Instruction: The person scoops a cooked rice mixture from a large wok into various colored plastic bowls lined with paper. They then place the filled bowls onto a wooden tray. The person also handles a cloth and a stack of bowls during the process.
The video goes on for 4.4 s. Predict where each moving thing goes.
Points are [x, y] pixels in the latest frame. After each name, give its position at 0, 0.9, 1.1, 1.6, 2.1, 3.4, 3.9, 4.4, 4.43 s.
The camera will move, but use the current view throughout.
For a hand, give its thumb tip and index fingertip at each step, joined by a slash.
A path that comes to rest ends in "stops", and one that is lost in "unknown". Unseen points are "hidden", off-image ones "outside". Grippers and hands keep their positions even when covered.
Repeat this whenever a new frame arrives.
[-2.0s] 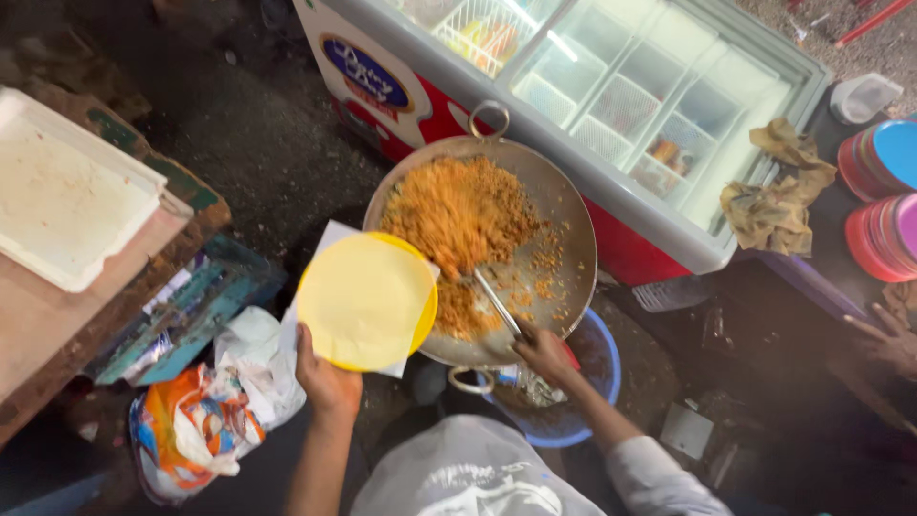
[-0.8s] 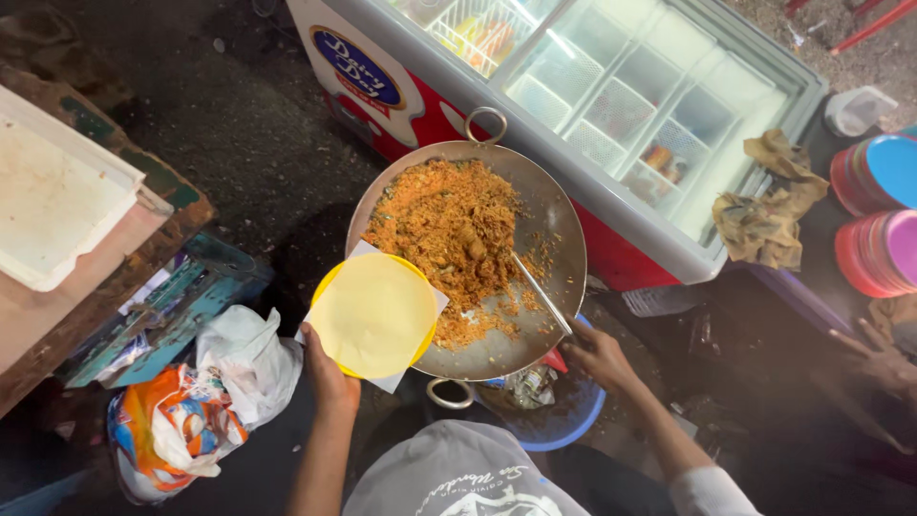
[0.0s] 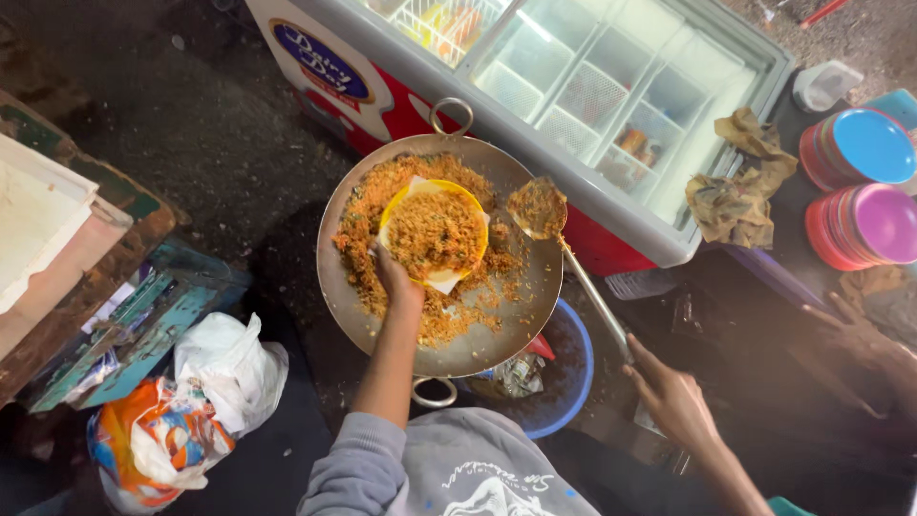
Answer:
long metal ladle: [587, 287] [576, 302] [592, 321] [529, 302] [580, 317] [518, 284] [576, 297] [521, 259] [519, 254]
yellow plastic bowl lined with paper: [433, 232] [455, 262] [453, 257] [391, 259] [467, 260] [380, 281] [467, 267] [435, 275] [433, 273]
left hand: [373, 245]/[388, 233] [391, 260]/[408, 257] [390, 262]/[407, 258] [326, 262]/[338, 252] [405, 251]/[416, 252] [313, 286]/[335, 271] [403, 260]/[413, 261] [376, 261]/[386, 261] [375, 262]/[383, 264]
right hand: [629, 375]/[635, 334] [624, 390]/[625, 352] [645, 403]/[645, 367] [556, 357]/[556, 332] [609, 420]/[619, 384] [542, 342]/[546, 317] [604, 397]/[614, 363] [541, 321]/[545, 296] [545, 324]/[548, 299]

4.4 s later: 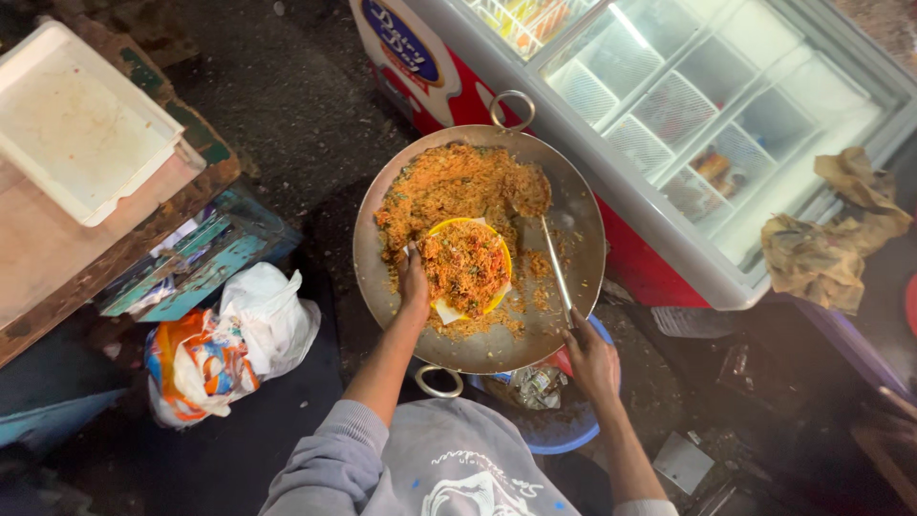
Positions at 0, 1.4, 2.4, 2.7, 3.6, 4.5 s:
long metal ladle: [555, 262] [553, 322] stops
yellow plastic bowl lined with paper: [464, 267] [187, 186] [131, 155] hidden hidden hidden
left hand: [410, 246]/[419, 249] [149, 225]/[158, 210] [209, 152]/[215, 138] [485, 264]/[500, 261] [787, 368]/[802, 372] [906, 306]/[896, 293]
right hand: [569, 338]/[578, 313] [454, 283]/[459, 269] [398, 333]/[406, 318] [538, 405]/[548, 386] [884, 429]/[895, 416] outside

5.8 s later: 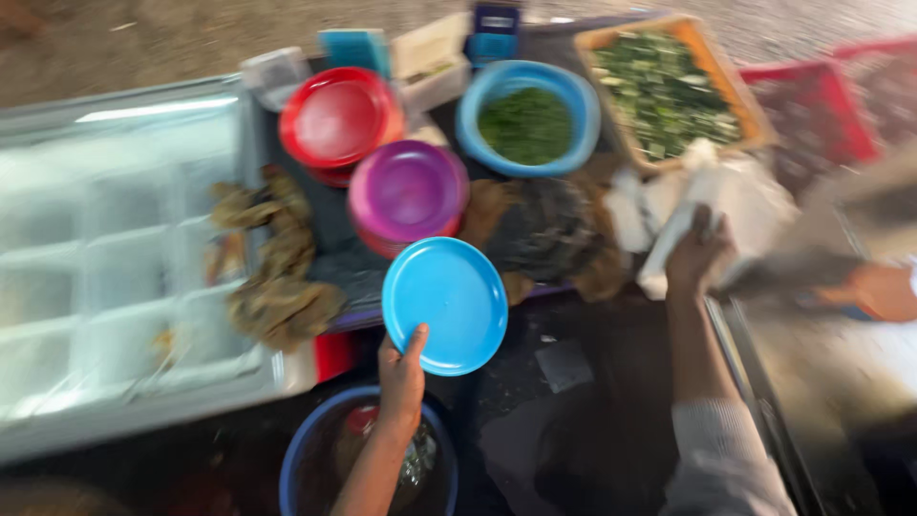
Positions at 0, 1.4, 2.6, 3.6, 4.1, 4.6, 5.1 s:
blue plastic bowl: [444, 305] [320, 424] [306, 431] outside outside outside outside
stack of white paper sheets: [691, 215] [325, 280] stops
white paper sheet: hidden hidden [274, 461] outside outside outside outside
left hand: [423, 326]/[426, 315] [287, 484]/[275, 465] [268, 498]/[283, 487] outside outside outside outside
right hand: [702, 203]/[703, 216] [347, 336]/[326, 312] outside outside outside outside outside

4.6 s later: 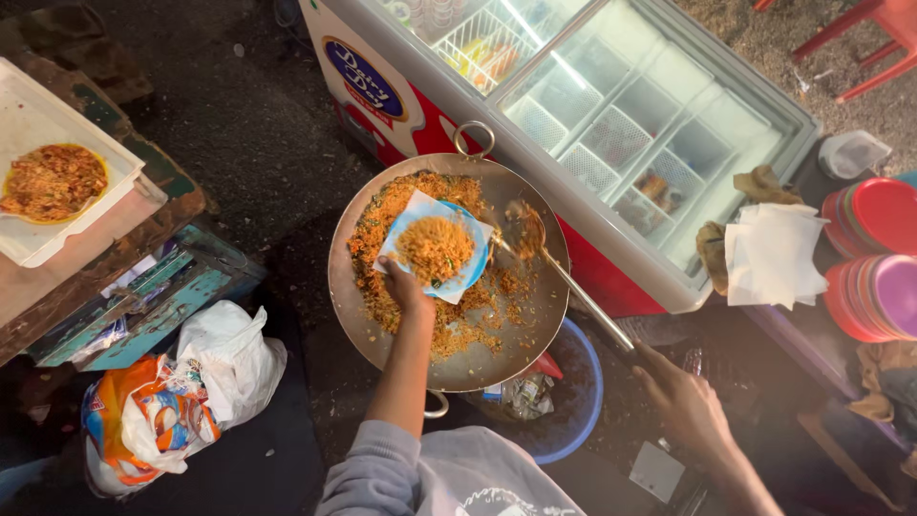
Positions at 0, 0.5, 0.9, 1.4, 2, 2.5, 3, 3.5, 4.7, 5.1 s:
long metal ladle: [576, 290] [517, 298] [547, 301] [576, 339] [540, 321] [580, 323] [539, 346] [544, 314] [536, 291] [548, 300]
blue plastic bowl: [438, 247] [385, 257] [438, 259] [431, 253] [395, 268] [456, 275] [390, 273] [393, 275] [402, 271] [444, 270]
white paper sheet: [434, 247] [378, 259] [434, 259] [425, 253] [391, 267] [453, 273] [385, 271] [389, 271] [397, 270] [441, 269]
left hand: [381, 258]/[394, 261] [314, 267]/[330, 260] [380, 269]/[392, 272] [365, 262]/[386, 254] [337, 272]/[342, 277] [406, 272]/[419, 262] [325, 280]/[344, 267] [333, 281]/[356, 268] [348, 283]/[370, 265] [389, 283]/[405, 276]
right hand: [642, 377]/[645, 349] [556, 358]/[559, 337] [605, 412]/[611, 379] [637, 432]/[634, 398] [588, 416]/[594, 390] [618, 437]/[629, 407] [577, 407]/[581, 384] [590, 419]/[598, 392] [587, 393]/[591, 369] [585, 389]/[594, 365]

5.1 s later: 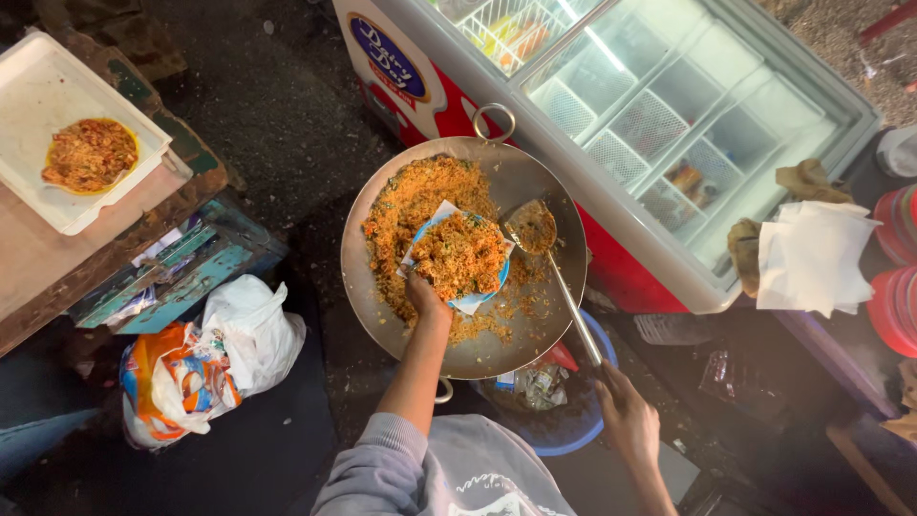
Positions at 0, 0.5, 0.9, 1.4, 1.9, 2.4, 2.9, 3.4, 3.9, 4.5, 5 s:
long metal ladle: [566, 294] [554, 268] [551, 295] [558, 271] [524, 295] hidden hidden hidden [618, 272] stops
blue plastic bowl: [460, 259] [430, 249] [448, 234] [417, 234] [419, 241] [223, 245] [104, 302] [70, 303] [57, 254] stops
white paper sheet: [457, 258] [428, 249] [446, 235] [416, 232] [416, 242] [214, 247] [98, 305] [65, 304] [43, 264] stops
left hand: [407, 270]/[423, 263] [380, 265]/[396, 250] [397, 258]/[410, 248] [362, 245]/[383, 227] [363, 255]/[382, 240] [176, 281]/[196, 264] [36, 321]/[64, 305] [16, 306]/[24, 302] [246, 209]/[249, 187] [595, 378]/[611, 359] [699, 292]/[695, 287]
right hand: [601, 387]/[611, 362] [596, 373]/[604, 350] [584, 373]/[592, 351] [599, 381]/[608, 355] [560, 347]/[564, 333] [268, 211]/[264, 207] [170, 288]/[167, 284] [131, 313]/[129, 306] [242, 268]/[249, 253] [586, 410]/[595, 396] [670, 385]/[674, 374]

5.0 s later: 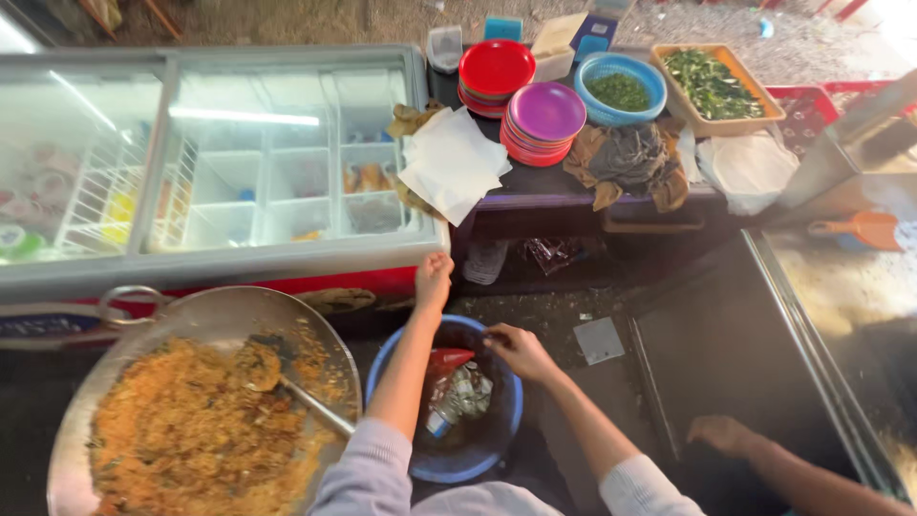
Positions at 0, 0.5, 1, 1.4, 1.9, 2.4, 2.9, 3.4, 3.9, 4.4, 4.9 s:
long metal ladle: [318, 407] [318, 407] [318, 407] [318, 407] [318, 407] [318, 407] [291, 361] [285, 380] [248, 351] [283, 391] [274, 370]
red plastic bowl: [497, 67] [497, 67] [506, 59] [485, 89] [406, 242] [308, 378] [203, 471] [182, 473] [201, 395] [145, 462] [212, 404]
white paper sheet: hidden hidden [450, 166] [489, 125] [423, 239] [304, 369] [200, 469] [186, 467] [198, 393] [149, 460] [216, 405]
left hand: [450, 258]/[448, 255] [405, 196]/[397, 202] [431, 197]/[425, 201] [451, 125]/[448, 122] [382, 266]/[380, 271] [270, 396]/[254, 394] outside/[154, 504] outside/[142, 513] [158, 454]/[176, 431] outside/[107, 495] [163, 466]/[181, 438]
right hand: [487, 343]/[486, 331] [531, 145]/[530, 143] [506, 97]/[502, 95] [502, 114]/[500, 111] [470, 252]/[449, 238] [352, 354]/[344, 321] [366, 385]/[352, 356] [355, 394]/[346, 376] [361, 369]/[344, 338] [354, 394]/[347, 377] [383, 399]/[366, 364]

